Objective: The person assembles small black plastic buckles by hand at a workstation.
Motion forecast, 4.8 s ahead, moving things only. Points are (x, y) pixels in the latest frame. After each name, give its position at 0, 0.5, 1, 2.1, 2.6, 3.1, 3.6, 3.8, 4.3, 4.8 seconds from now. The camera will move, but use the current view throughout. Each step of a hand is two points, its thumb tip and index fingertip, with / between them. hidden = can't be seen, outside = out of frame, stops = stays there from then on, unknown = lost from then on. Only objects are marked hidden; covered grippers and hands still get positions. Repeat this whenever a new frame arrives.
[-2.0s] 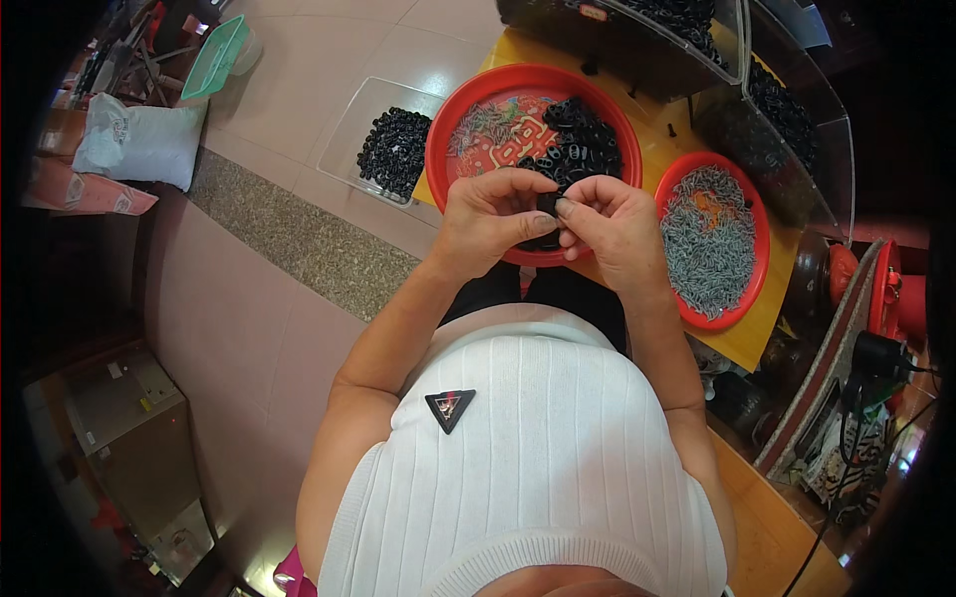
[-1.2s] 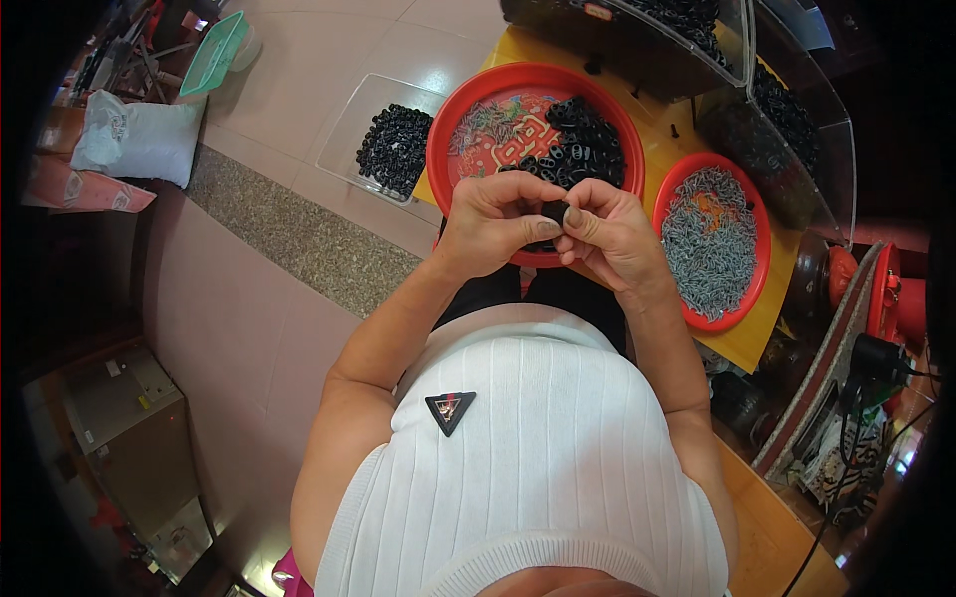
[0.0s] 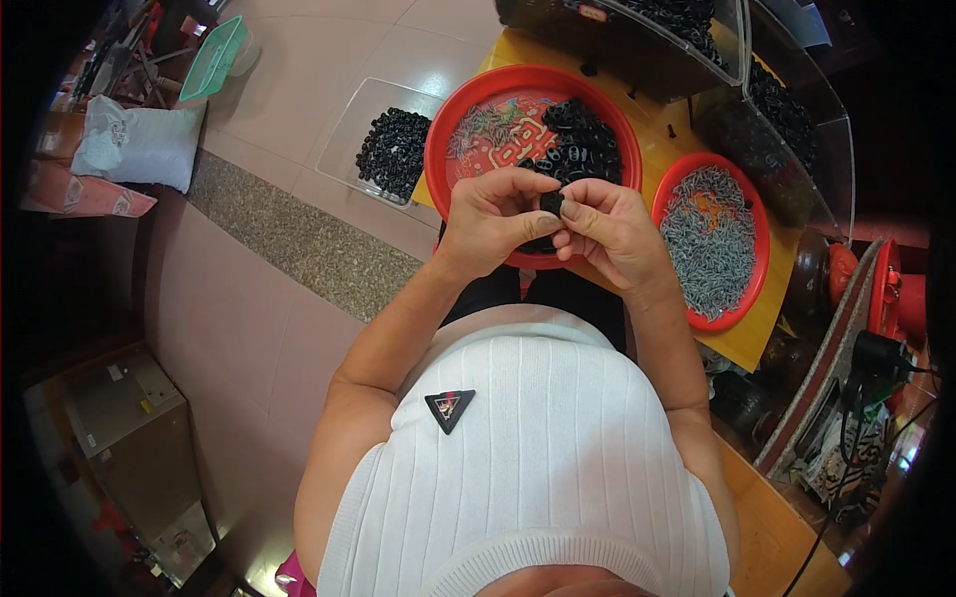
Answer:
black plastic buckle frame: hidden hidden hidden hidden hidden (561, 185) (543, 193) (543, 195) (554, 191) (547, 189)
left hand: (554, 221)/(555, 184) (483, 177)/(480, 155) (460, 170)/(456, 156) (442, 166)/(442, 150) (476, 181)/(485, 174) (478, 172)/(486, 162) (536, 193)/(537, 184) (537, 194)/(539, 185) (518, 178)/(525, 168) (523, 180)/(520, 159)
right hand: (572, 200)/(559, 203) (750, 105)/(741, 101) (563, 158)/(558, 156) (557, 209)/(546, 205) (559, 210)/(545, 200) (565, 186)/(558, 176) (549, 203)/(548, 182) (550, 208)/(547, 190) (560, 191)/(553, 186) (553, 190)/(549, 184)

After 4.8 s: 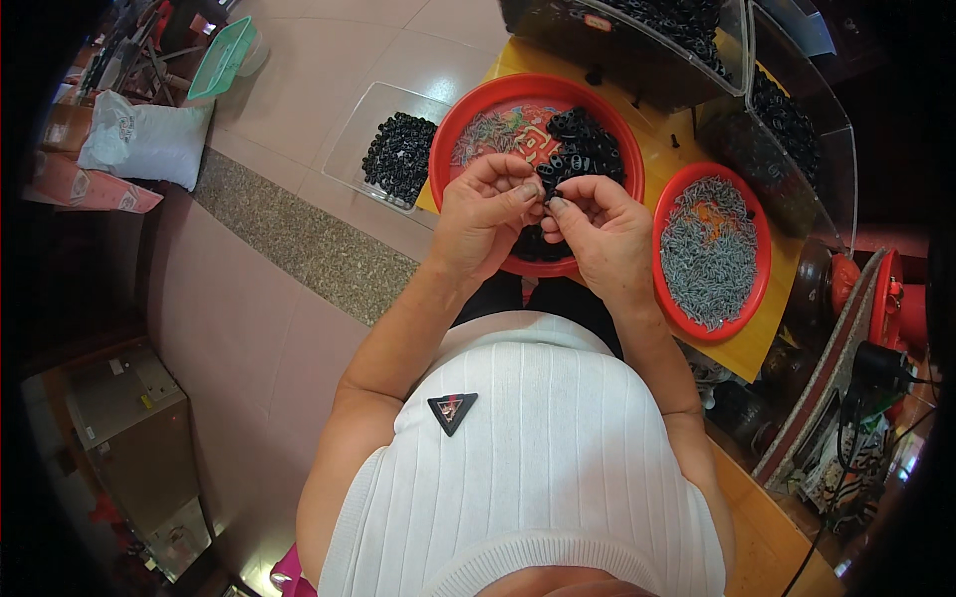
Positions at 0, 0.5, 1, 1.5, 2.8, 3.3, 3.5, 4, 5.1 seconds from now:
black plastic buckle frame: (551, 197) (551, 198) (553, 203) (558, 196) (576, 195) (567, 199) (565, 201) (561, 204) (556, 209)
black plastic buckle insert: hidden hidden hidden hidden (534, 191) (539, 193) (542, 195) (550, 204) (552, 209)
left hand: (528, 188)/(525, 167) (532, 192)/(526, 170) (541, 203)/(538, 186) (546, 195)/(546, 180) (534, 201)/(544, 169) (532, 200)/(541, 175) (538, 202)/(545, 176) (547, 218)/(554, 186) (547, 218)/(561, 193)
right hand: (557, 199)/(554, 193) (555, 204)/(556, 200) (557, 207)/(555, 204) (561, 198)/(559, 196) (580, 195)/(577, 193) (571, 202)/(569, 199) stops

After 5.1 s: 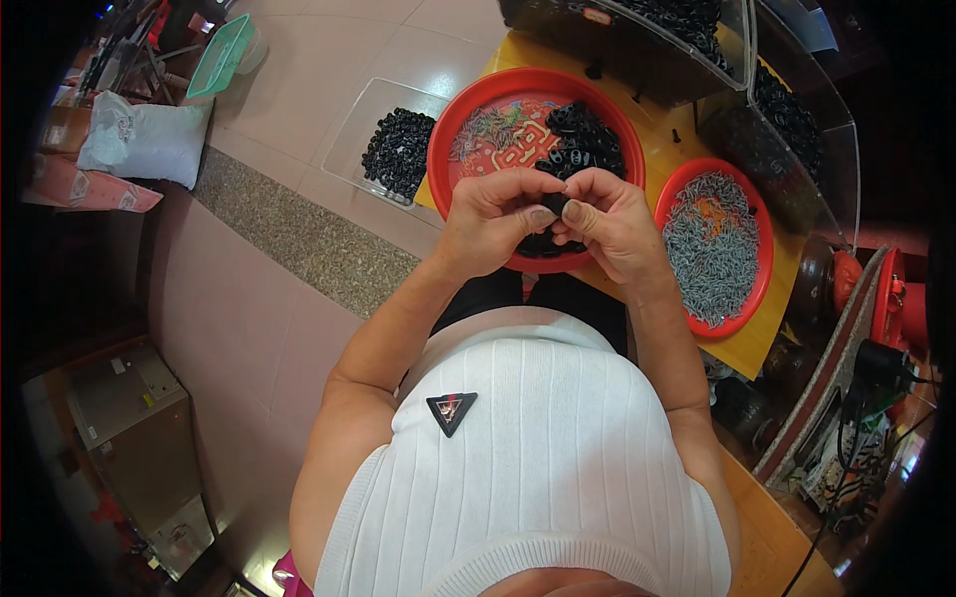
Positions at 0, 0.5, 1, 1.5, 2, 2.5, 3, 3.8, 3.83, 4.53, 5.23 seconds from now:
black plastic buckle frame: (556, 204) (555, 195) (556, 186) (545, 190) (549, 185) (550, 187) (548, 192) (548, 186) stops
black plastic buckle insert: (551, 204) (552, 195) (553, 186) (542, 190) (548, 184) (548, 187) (547, 192) (547, 186) stops
left hand: (546, 214)/(560, 188) (552, 210)/(566, 185) (552, 200)/(556, 169) (544, 210)/(545, 175) (535, 190)/(539, 176) (535, 189)/(540, 173) (545, 204)/(547, 179) (543, 201)/(546, 174) (542, 201)/(545, 174) (541, 204)/(542, 178) (536, 200)/(537, 172)
right hand: (569, 202)/(564, 196) (569, 192)/(563, 185) (574, 188)/(566, 183) (556, 192)/(551, 191) (564, 175)/(556, 178) (570, 171)/(559, 181) (568, 181)/(556, 188) (569, 181)/(556, 179) stops

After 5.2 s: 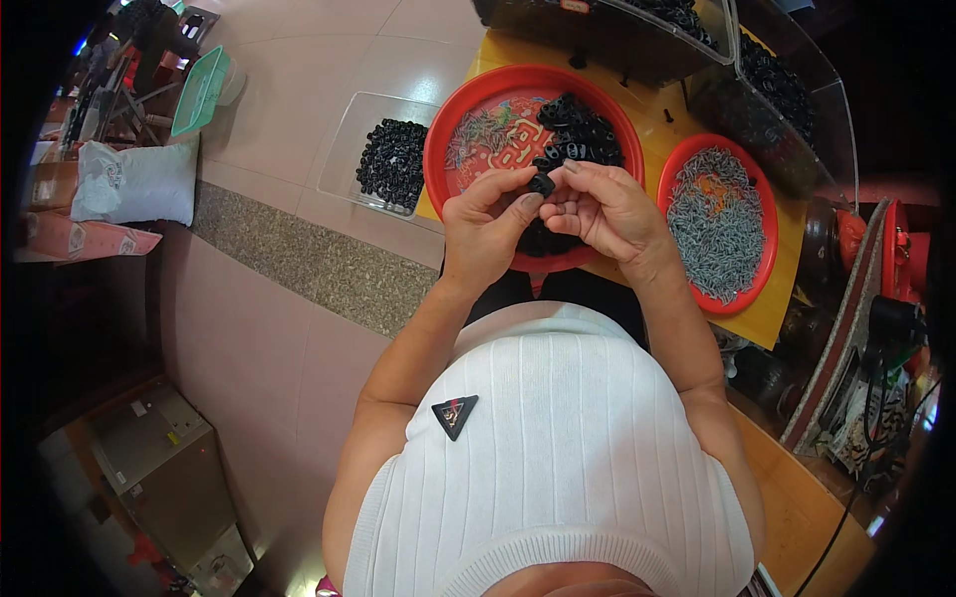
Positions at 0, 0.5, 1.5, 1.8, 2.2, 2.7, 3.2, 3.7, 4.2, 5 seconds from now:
black plastic buckle frame: (541, 185) (623, 125) hidden hidden hidden hidden hidden hidden hidden hidden
black plastic buckle insert: (539, 185) (623, 125) hidden hidden hidden hidden hidden hidden hidden hidden
left hand: (537, 200)/(535, 172) (514, 195)/(512, 168) (468, 214)/(472, 196) (458, 210)/(461, 193) (457, 211)/(459, 194) (463, 197)/(467, 189) (443, 195)/(441, 173) (459, 193)/(440, 180) (461, 187)/(445, 169) (486, 167)/(486, 158)
right hand: (570, 171)/(552, 176) (648, 132)/(637, 127) (561, 192)/(548, 181) (558, 199)/(544, 189) (552, 204)/(541, 201) (542, 202)/(531, 199) (564, 214)/(563, 207) (566, 227)/(566, 223) (563, 239)/(565, 234) (568, 223)/(567, 217)

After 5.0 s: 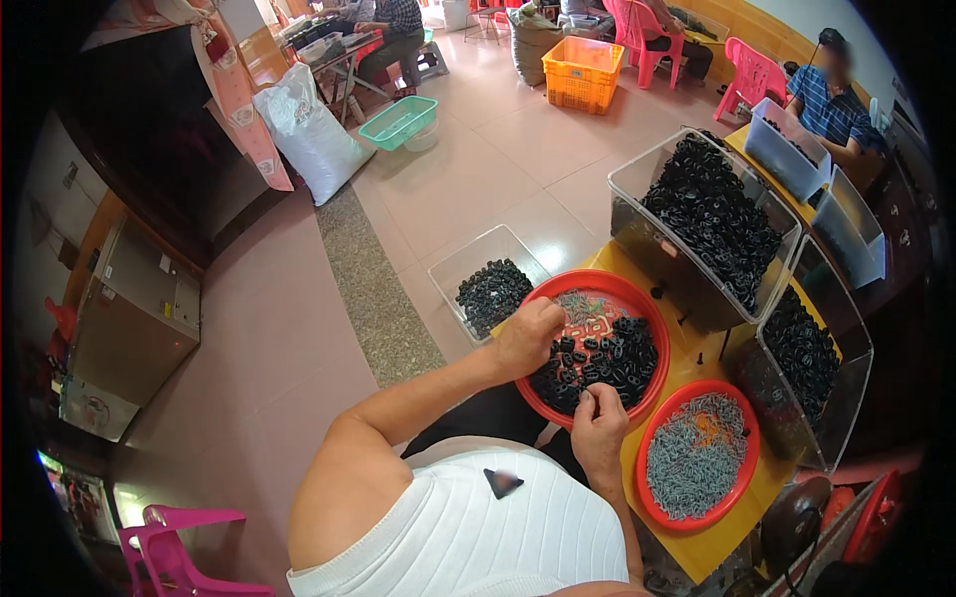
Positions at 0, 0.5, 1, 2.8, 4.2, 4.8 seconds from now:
black plastic buckle frame: hidden (586, 387) (579, 355) (590, 365) (602, 367) (592, 366)
left hand: (557, 331)/(561, 324) (577, 362)/(583, 360) (568, 332)/(573, 335) (580, 354)/(586, 350) (586, 366)/(594, 350) (572, 359)/(586, 341)
right hand: (586, 397)/(588, 393) (594, 386)/(591, 384) (583, 360)/(585, 347) (597, 367)/(600, 362) stops

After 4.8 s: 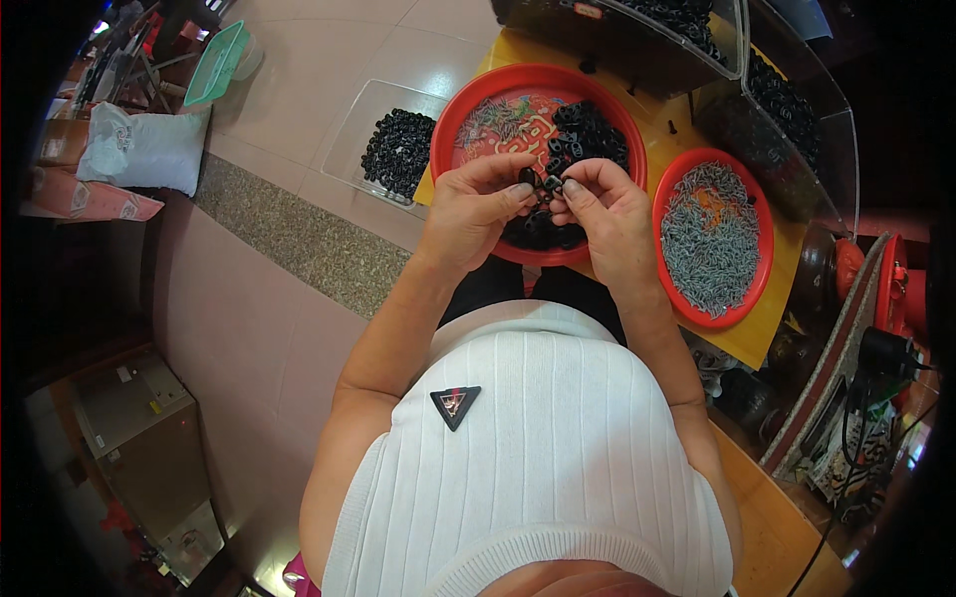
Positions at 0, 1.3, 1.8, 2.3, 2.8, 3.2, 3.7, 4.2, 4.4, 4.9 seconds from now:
black plastic buckle frame: (554, 185) (555, 197) (552, 198) (550, 197) (548, 197) (550, 196) (554, 204) (554, 197) (561, 189) (551, 190)
black plastic buckle insert: (527, 178) (539, 194) (541, 198) (543, 197) (542, 197) (546, 196) (552, 204) (551, 197) (559, 189) (548, 190)
left hand: (525, 187)/(531, 157) (538, 209)/(540, 180) (544, 212)/(545, 184) (545, 210)/(546, 182) (543, 208)/(543, 183) (545, 209)/(544, 180) (550, 213)/(551, 191) (556, 207)/(556, 190) (559, 204)/(558, 173) (546, 206)/(547, 174)
right hand: (569, 182)/(562, 176) (561, 200)/(563, 196) (556, 201)/(557, 194) (558, 199)/(558, 192) (564, 196)/(559, 187) (569, 194)/(561, 185) (571, 203)/(563, 194) (566, 195)/(562, 189) (583, 186)/(569, 180) (576, 184)/(560, 179)

